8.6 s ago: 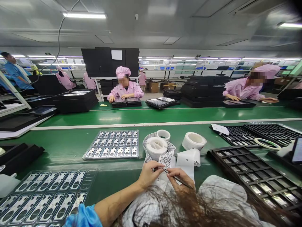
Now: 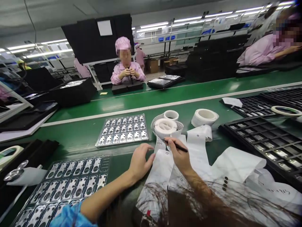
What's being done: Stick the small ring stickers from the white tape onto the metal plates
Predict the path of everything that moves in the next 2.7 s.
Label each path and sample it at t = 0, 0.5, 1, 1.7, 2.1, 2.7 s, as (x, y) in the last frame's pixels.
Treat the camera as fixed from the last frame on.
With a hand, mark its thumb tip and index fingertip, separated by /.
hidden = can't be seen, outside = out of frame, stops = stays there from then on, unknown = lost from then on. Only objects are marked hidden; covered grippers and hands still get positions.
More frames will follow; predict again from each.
left hand: (154, 156)/(154, 152) (160, 144)/(161, 140) (159, 144)/(160, 141) (159, 144)/(161, 143) stops
right hand: (171, 140)/(167, 140) (170, 142)/(166, 144) (165, 146)/(165, 146) stops

